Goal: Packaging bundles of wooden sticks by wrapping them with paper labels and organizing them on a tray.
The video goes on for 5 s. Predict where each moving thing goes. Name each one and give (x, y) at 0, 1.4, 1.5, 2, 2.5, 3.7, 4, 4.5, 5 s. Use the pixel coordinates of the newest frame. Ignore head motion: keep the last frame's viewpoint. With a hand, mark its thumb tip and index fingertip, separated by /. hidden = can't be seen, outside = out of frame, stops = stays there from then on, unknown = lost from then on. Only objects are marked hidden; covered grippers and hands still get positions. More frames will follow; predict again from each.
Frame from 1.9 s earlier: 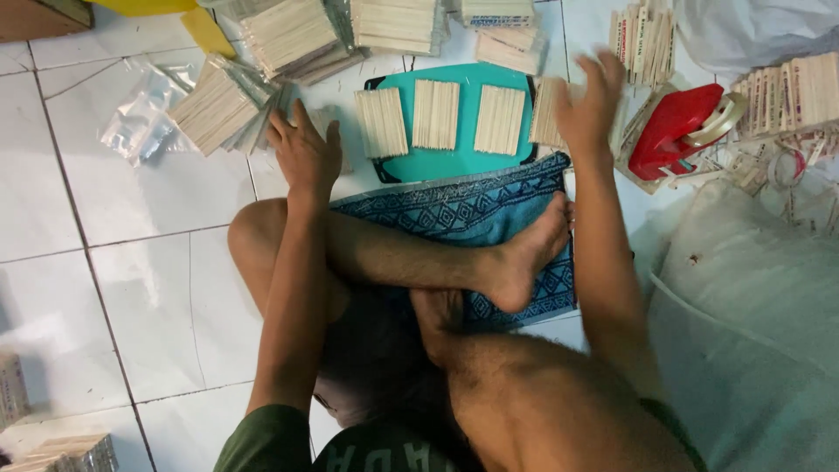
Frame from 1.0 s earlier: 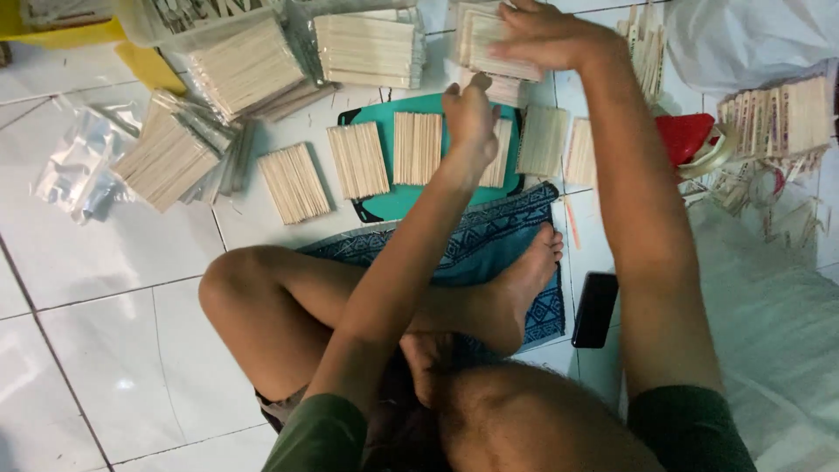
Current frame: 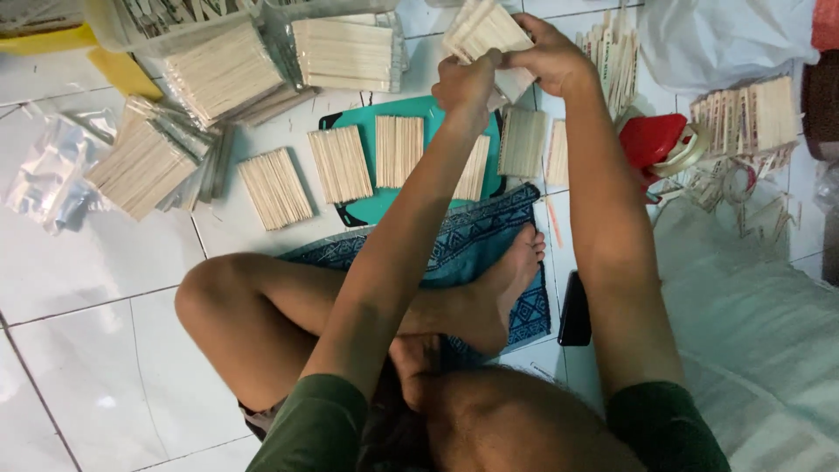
stack of wrapped wooden stick packets: (490, 46) (413, 262) (415, 269) (417, 283) (414, 279) (383, 293) (392, 292) (352, 303) (347, 321)
left hand: (494, 53)/(462, 63) (398, 260)/(401, 234) (396, 264)/(409, 235) (428, 272)/(417, 243) (417, 253)/(413, 239) (377, 254)/(391, 227) (390, 255)/(388, 211) (356, 241)/(365, 224) (342, 242)/(349, 215)
right hand: (503, 64)/(499, 24) (543, 191)/(569, 178) (566, 175)/(599, 162) (457, 255)/(475, 203) (427, 274)/(435, 229) (451, 209)/(459, 130) (443, 218)/(454, 138) (387, 193)/(407, 139) (373, 242)/(371, 194)

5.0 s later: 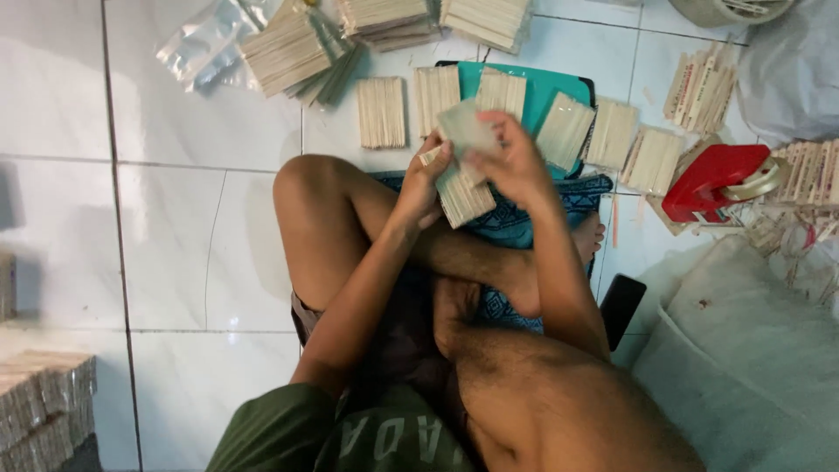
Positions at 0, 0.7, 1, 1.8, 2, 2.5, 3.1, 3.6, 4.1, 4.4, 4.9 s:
stack of wrapped wooden stick packets: (461, 184) (390, 119) (388, 141) stops
stack of wrapped wooden stick packets: (486, 20) (486, 20) (481, 17) (501, 114) (474, 184) (489, 206) (491, 208) (494, 205) (494, 194) (489, 199) (476, 185)
left hand: (446, 149)/(455, 131) (389, 110)/(375, 80) (467, 71)/(450, 31) (493, 164)/(452, 77) (472, 213)/(466, 106) (496, 196)/(483, 138) (507, 212)/(491, 145) (509, 200)/(499, 150) (513, 193)/(496, 149) (515, 189)/(494, 149) (508, 172)/(477, 135)
right hand: (471, 159)/(482, 113) (453, 79)/(480, 55) (500, 20)/(536, 9) (535, 129)/(527, 124) (506, 189)/(486, 182) (539, 216)/(563, 192) (548, 217)/(568, 183) (607, 159)/(646, 156) (514, 209)/(532, 155) (551, 147)/(592, 136) (489, 201)/(498, 155)

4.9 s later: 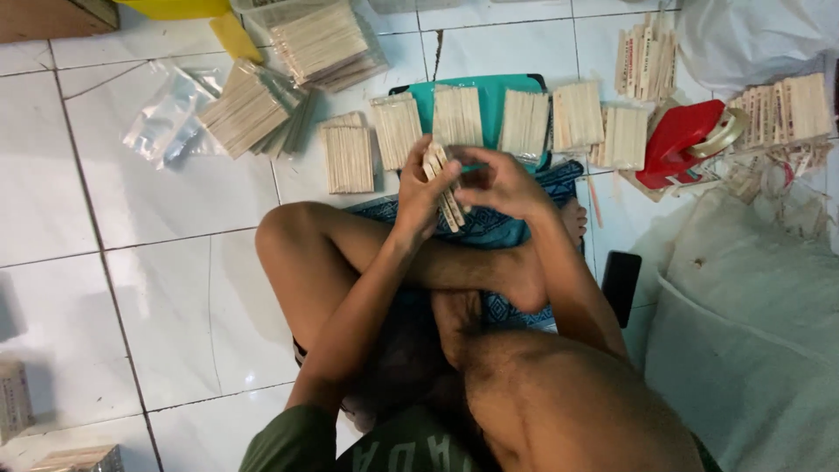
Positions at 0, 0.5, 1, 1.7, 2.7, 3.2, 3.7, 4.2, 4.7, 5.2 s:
stack of wrapped wooden stick packets: (443, 184) (412, 172) (344, 160) (340, 178) (340, 178) (340, 178) (340, 178) hidden hidden hidden
stack of wrapped wooden stick packets: (323, 45) (323, 45) (323, 45) (319, 36) (368, 199) (363, 252) (382, 240) (366, 148) (431, 120) (536, 121)
left hand: (464, 164)/(431, 136) (390, 147)/(388, 132) (335, 155)/(297, 133) (324, 48)/(283, 63) (383, 215)/(338, 164) (388, 217)/(380, 202) (394, 214)/(381, 203) (340, 169)/(310, 157) (344, 169)/(315, 150) (341, 174)/(319, 158)
right hand: (455, 194)/(454, 151) (417, 173)/(420, 132) (375, 162)/(397, 117) (327, 42)/(375, 22) (403, 181)/(420, 201) (383, 249)/(394, 192) (390, 238)/(425, 177) (378, 171)/(403, 98) (433, 138)/(472, 86) (512, 139)/(563, 103)

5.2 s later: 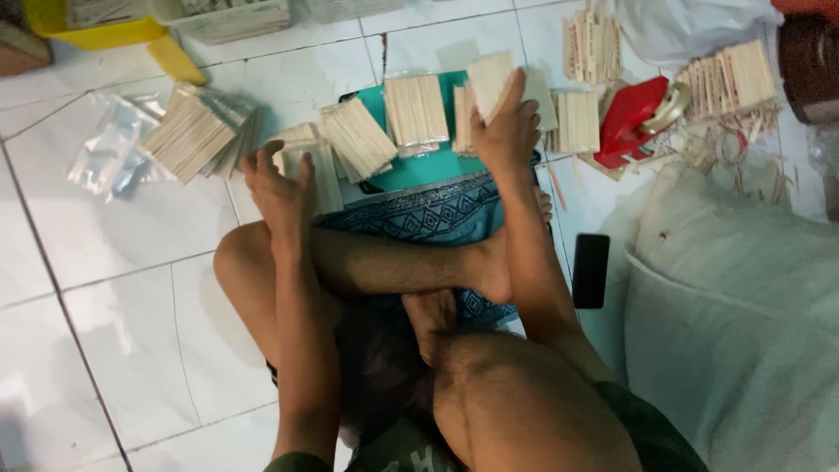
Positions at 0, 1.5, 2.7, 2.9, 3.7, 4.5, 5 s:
stack of wrapped wooden stick packets: (494, 85) (575, 121) stops
stack of wrapped wooden stick packets: (197, 132) (197, 132) (224, 111) (221, 113) (347, 155) (403, 163) (354, 122)
left hand: (307, 162)/(281, 147) (236, 147)/(179, 80) (223, 117)/(198, 102) (222, 113)/(209, 111) (327, 148)/(321, 132) (366, 184)/(355, 170) (292, 164)/(263, 152)
right hand: (479, 111)/(525, 70) (556, 114)/(559, 94) (239, 125)/(269, 84) (235, 126)/(249, 73) (384, 138)/(373, 131) (383, 178)/(418, 128) (358, 154)/(369, 86)

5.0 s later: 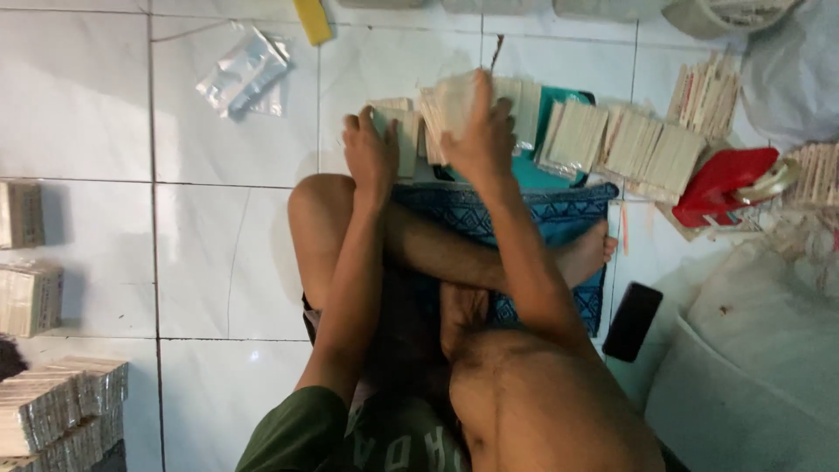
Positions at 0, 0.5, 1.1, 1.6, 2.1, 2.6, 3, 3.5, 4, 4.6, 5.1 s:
stack of wrapped wooden stick packets: (459, 105) (582, 101) (633, 115) (678, 134) hidden hidden hidden hidden hidden hidden hidden
bundle of stick packets with printed edges: hidden hidden hidden hidden (687, 163) (676, 163) (671, 153) (696, 172) (637, 220) (672, 283) (720, 291)
left hand: (392, 129)/(371, 111) (402, 129)/(378, 108) (402, 128)/(380, 111) (399, 129)/(378, 113) (394, 127)/(375, 110) (400, 122)/(381, 104) (403, 121)/(384, 104) (403, 129)/(385, 105) (402, 120)/(391, 93) (645, 307)/(702, 262) (683, 304)/(728, 258)
right hand: (452, 135)/(486, 72) (554, 118)/(616, 74) (601, 124)/(666, 91) (647, 123)/(710, 105) (684, 152)/(718, 143) (668, 153)/(686, 168) (660, 148)/(676, 159) (669, 193)/(727, 172) (626, 241)/(667, 213) (650, 304)/(708, 272) (719, 304)/(791, 290)

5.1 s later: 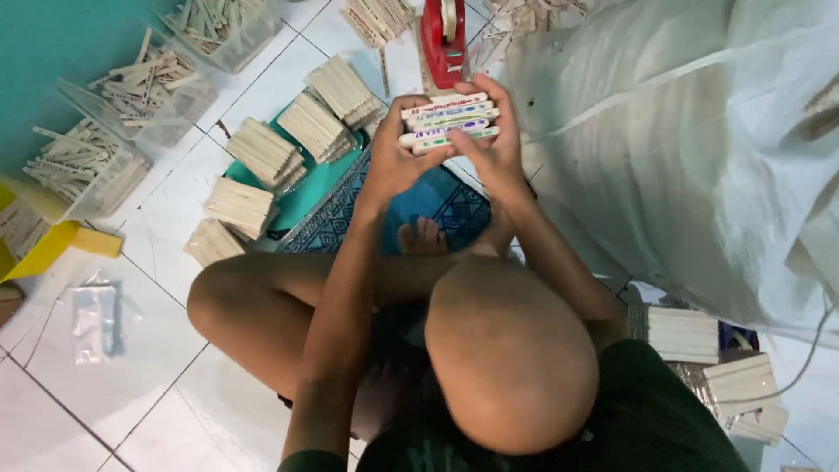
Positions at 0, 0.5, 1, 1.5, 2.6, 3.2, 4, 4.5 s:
bundle of stick packets with printed edges: (450, 123) (456, 115) (456, 101) stops
left hand: (451, 153)/(426, 100) (457, 129)/(439, 98) (463, 125)/(441, 92) (462, 129)/(441, 93) (448, 121)/(439, 88) (446, 126)/(439, 91) (447, 125)/(440, 92) (443, 131)/(438, 94)
right hand: (456, 133)/(477, 74) (464, 106)/(478, 98) (468, 79)/(472, 79) (470, 97)/(467, 88) (479, 58)/(482, 57) (462, 57)/(466, 65) (455, 122)/(458, 128) (470, 89)/(471, 75)

